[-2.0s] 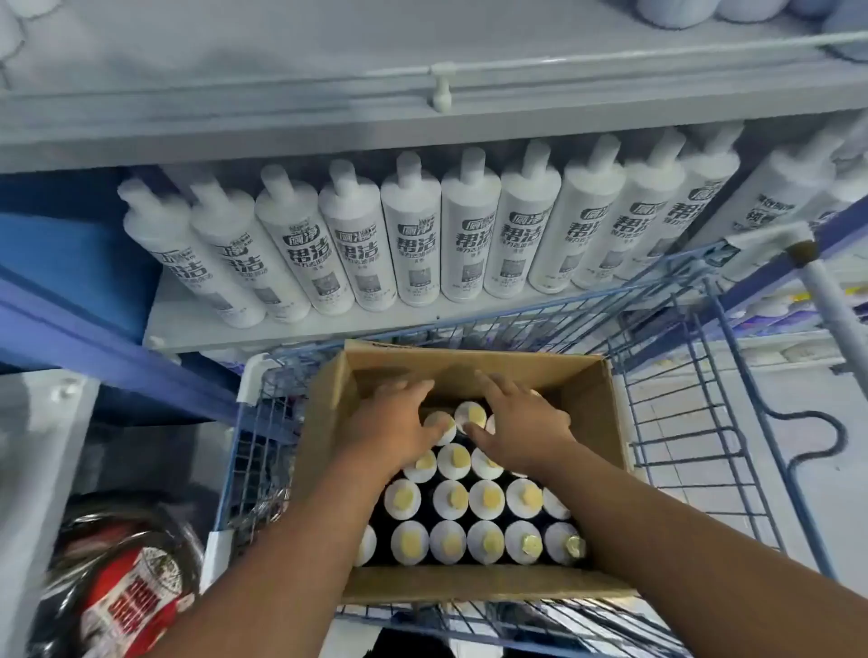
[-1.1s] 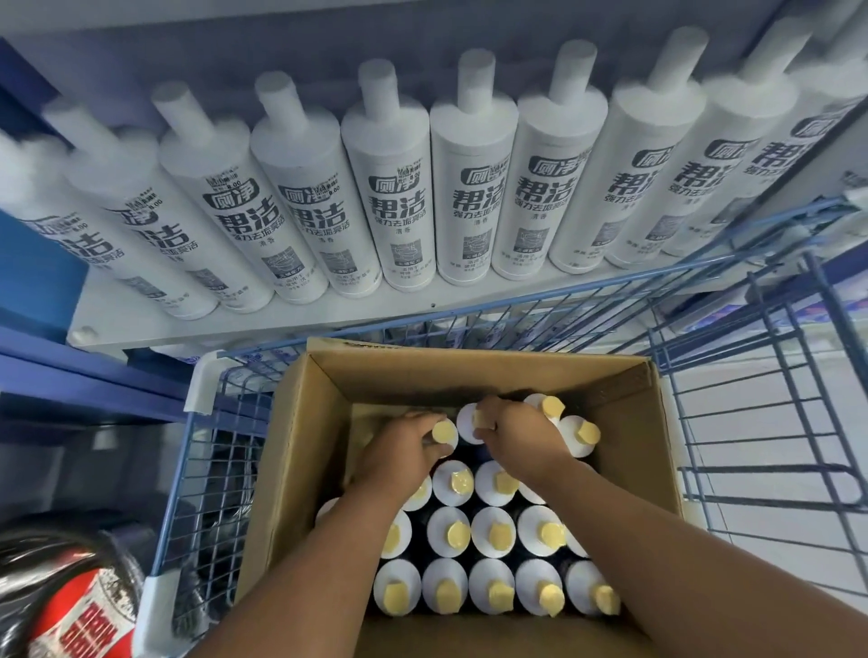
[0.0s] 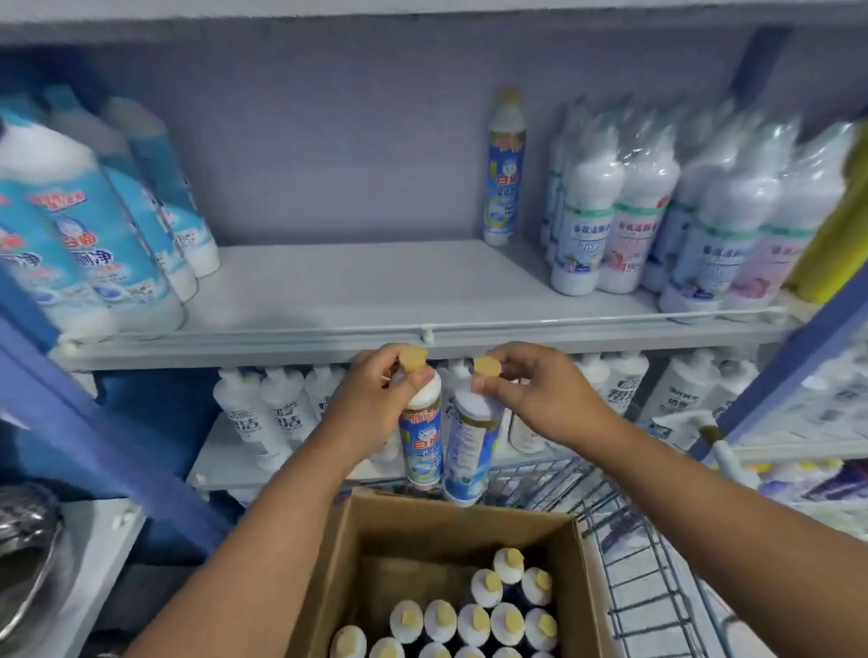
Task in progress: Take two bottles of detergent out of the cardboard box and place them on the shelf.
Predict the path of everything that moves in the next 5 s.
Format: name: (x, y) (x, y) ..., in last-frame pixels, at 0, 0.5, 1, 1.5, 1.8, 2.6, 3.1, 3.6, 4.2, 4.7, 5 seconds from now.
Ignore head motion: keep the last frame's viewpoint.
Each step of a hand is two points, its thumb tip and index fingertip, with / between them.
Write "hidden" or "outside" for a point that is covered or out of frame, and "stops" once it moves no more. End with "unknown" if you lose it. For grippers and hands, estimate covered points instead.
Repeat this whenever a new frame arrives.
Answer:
blue-label detergent bottle with yellow cap: (420, 426) (425, 244) (421, 229) (427, 225) (424, 226) (430, 215) (432, 189) (430, 180) (428, 175) (430, 175) (430, 182)
blue-label detergent bottle with yellow cap: (472, 437) (486, 243) (480, 218) (479, 220) (479, 222) (473, 210) (471, 186) (468, 175) (466, 172) (467, 172) (465, 181)
left hand: (429, 368)/(427, 358) (432, 125)/(435, 115) (421, 128)/(419, 130) (436, 151)/(430, 149) (441, 266)/(424, 228) (441, 260)/(418, 249) (443, 240)/(427, 226) (440, 231)/(424, 220) (441, 220)/(424, 207) (441, 223)/(423, 209) (433, 255)/(413, 236)
right hand: (472, 382)/(480, 372) (487, 122)/(485, 127) (485, 116)/(485, 123) (477, 159)/(482, 157) (469, 269)/(479, 226) (462, 261)/(479, 235) (456, 238)/(478, 227) (460, 227)/(472, 223) (464, 227)/(466, 233) (461, 222)/(471, 222) (454, 247)/(477, 233)

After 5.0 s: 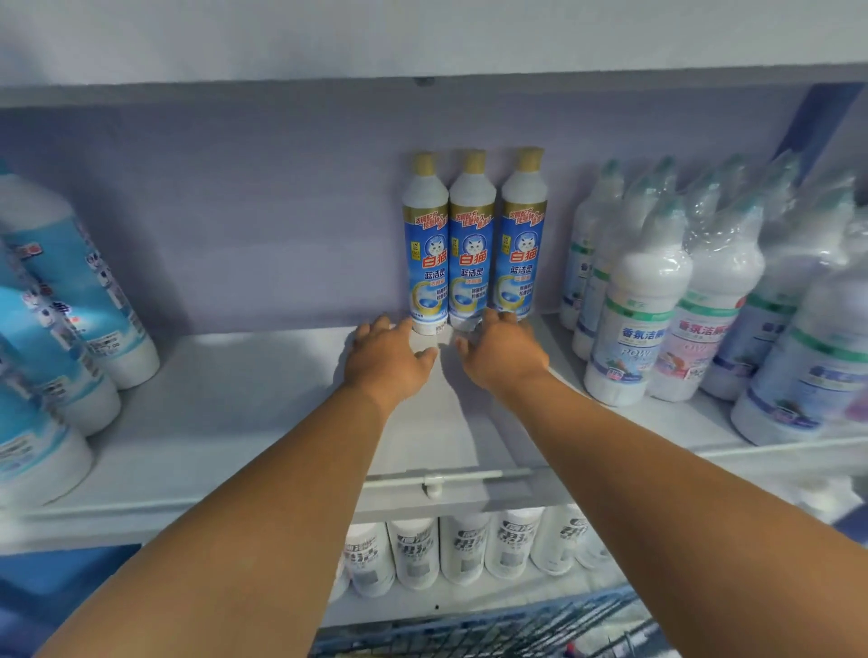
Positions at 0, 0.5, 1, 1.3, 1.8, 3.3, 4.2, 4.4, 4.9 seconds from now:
blue-label detergent bottle with yellow cap: hidden outside outside outside outside outside outside outside (489, 404)
blue-label detergent bottle with yellow cap: hidden outside outside outside outside outside outside outside (604, 400)
left hand: (434, 347)/(406, 320) (433, 419)/(401, 369) outside/(446, 574) outside outside outside (551, 622)/(535, 581) (538, 506)/(530, 474) (459, 217)/(468, 201)
right hand: (460, 337)/(486, 315) (471, 432)/(501, 366) outside/(552, 580) outside outside outside (641, 635)/(628, 588) (643, 519)/(638, 472) (609, 210)/(607, 181)

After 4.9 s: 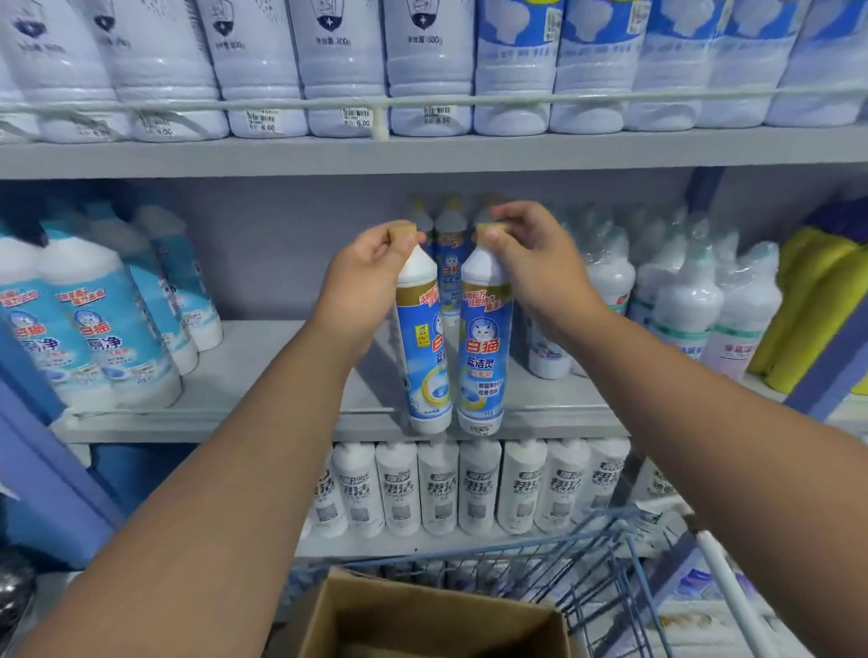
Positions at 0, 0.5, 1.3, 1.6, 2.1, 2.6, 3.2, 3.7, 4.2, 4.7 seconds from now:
blue-label detergent bottle with yellow cap: (423, 339) (403, 314) (409, 305) (413, 286) (419, 275) (420, 274) (418, 273) (418, 273) (419, 292) (419, 292)
blue-label detergent bottle with yellow cap: (483, 336) (456, 315) (459, 305) (459, 286) (456, 274) (456, 272) (455, 273) (454, 274) (453, 291) (453, 291)
left hand: (406, 235)/(415, 227) (406, 242)/(410, 246) (425, 348)/(403, 330) (425, 323)/(410, 310) (428, 317)/(414, 306) (428, 327)/(411, 318) (427, 327)/(413, 316) (428, 328)/(413, 317) (411, 355)/(395, 330) (416, 463)/(390, 415)
right hand: (485, 233)/(487, 218) (463, 234)/(458, 216) (440, 360)/(457, 334) (441, 334)/(454, 314) (442, 322)/(453, 307) (438, 328)/(453, 312) (440, 329)/(453, 315) (440, 330)/(452, 314) (439, 352)/(467, 330) (458, 466)/(481, 406)

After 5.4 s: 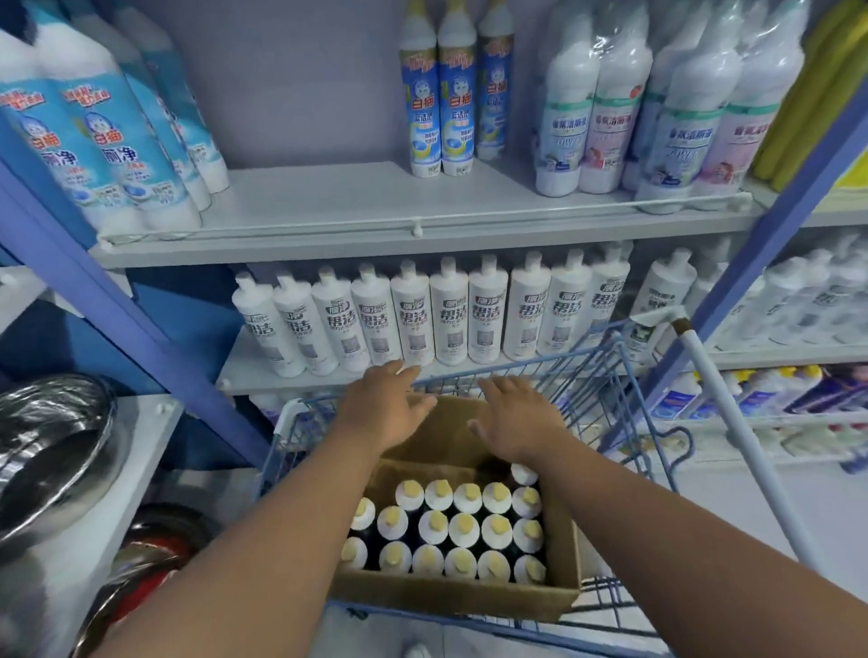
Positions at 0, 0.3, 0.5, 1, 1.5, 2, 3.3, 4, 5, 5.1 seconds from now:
blue-label detergent bottle with yellow cap: (410, 495) (410, 495) (410, 495) (409, 488) (411, 492) (404, 449) (445, 108) (426, 102) (432, 121) (430, 121)
blue-label detergent bottle with yellow cap: (438, 495) (438, 495) (438, 495) (434, 488) (433, 487) (433, 448) (520, 64) (470, 33) (474, 45) (479, 44)
left hand: (435, 395)/(416, 361) (411, 432)/(400, 400) (407, 456)/(398, 424) (412, 496)/(408, 466) (412, 494)/(417, 478) (408, 441)/(408, 423) outside (431, 10)/(431, 14) (450, 181)/(425, 152) (447, 181)/(425, 152)
right hand: (469, 418)/(481, 374) (443, 446)/(459, 408) (429, 460)/(445, 426) (430, 494)/(441, 472) (444, 483)/(445, 480) (438, 439)/(441, 425) (483, 13)/(500, 21) outside/(494, 15) (461, 170)/(482, 140) (464, 168)/(493, 144)

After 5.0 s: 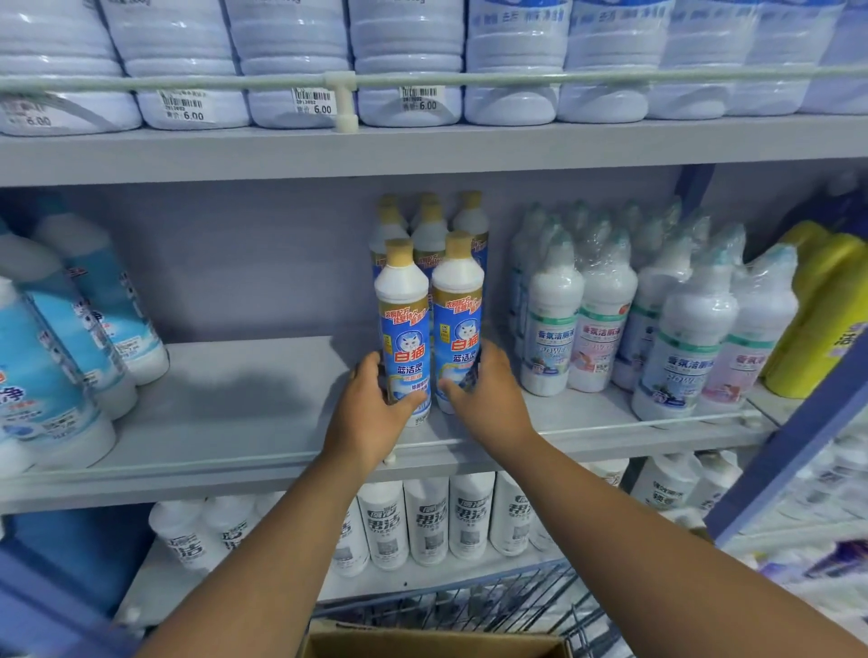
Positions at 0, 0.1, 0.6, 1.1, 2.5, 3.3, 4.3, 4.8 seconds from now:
blue-label detergent bottle with yellow cap: (406, 332) (403, 331) (403, 321) (422, 308) (427, 295) (482, 295) (481, 304) (481, 304)
blue-label detergent bottle with yellow cap: (457, 323) (462, 317) (472, 299) (477, 278) (466, 260) stops
left hand: (427, 396)/(397, 361) (423, 394)/(397, 361) (420, 383)/(397, 359) (433, 361)/(414, 339) (406, 376)/(391, 342) (406, 381)/(385, 350) (416, 461)/(388, 411) outside/(402, 589)
right hand: (439, 383)/(461, 348) (442, 378)/(473, 349) (461, 364)/(489, 343) (466, 340)/(478, 331) (405, 366)/(441, 338) (467, 355)/(490, 341) (471, 474)/(491, 416) outside/(489, 597)

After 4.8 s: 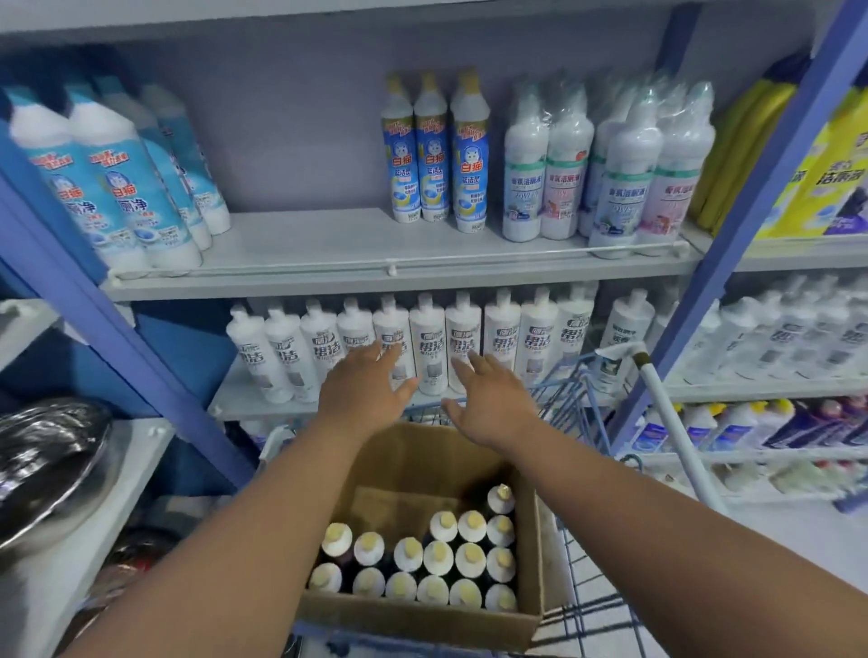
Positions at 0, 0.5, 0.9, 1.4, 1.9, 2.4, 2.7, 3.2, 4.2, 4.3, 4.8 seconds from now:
blue-label detergent bottle with yellow cap: (443, 526) (443, 526) (443, 526) (444, 519) (444, 519) (428, 485) (412, 439) (390, 358) (388, 163) (387, 150) (379, 159)
blue-label detergent bottle with yellow cap: (500, 499) (500, 499) (500, 499) (495, 495) (487, 498) (470, 472) (453, 435) (437, 367) (438, 185) (434, 175) (428, 158)
left hand: (417, 375)/(396, 337) (422, 435)/(412, 402) (450, 474)/(443, 444) (451, 523)/(445, 498) (450, 516)/(449, 497) (431, 479)/(432, 464) (415, 424)/(415, 411) (392, 313)/(394, 308) (383, 63)/(387, 56) (381, 56)/(387, 46) (377, 79)/(383, 77)
right hand: (444, 396)/(456, 350) (460, 468)/(476, 433) (478, 482)/(494, 451) (491, 500)/(501, 476) (489, 494)/(491, 488) (473, 461)/(479, 451) (454, 417)/(459, 413) (432, 328)/(438, 325) (427, 75)/(424, 86) (423, 65)/(420, 74) (421, 64)/(421, 81)

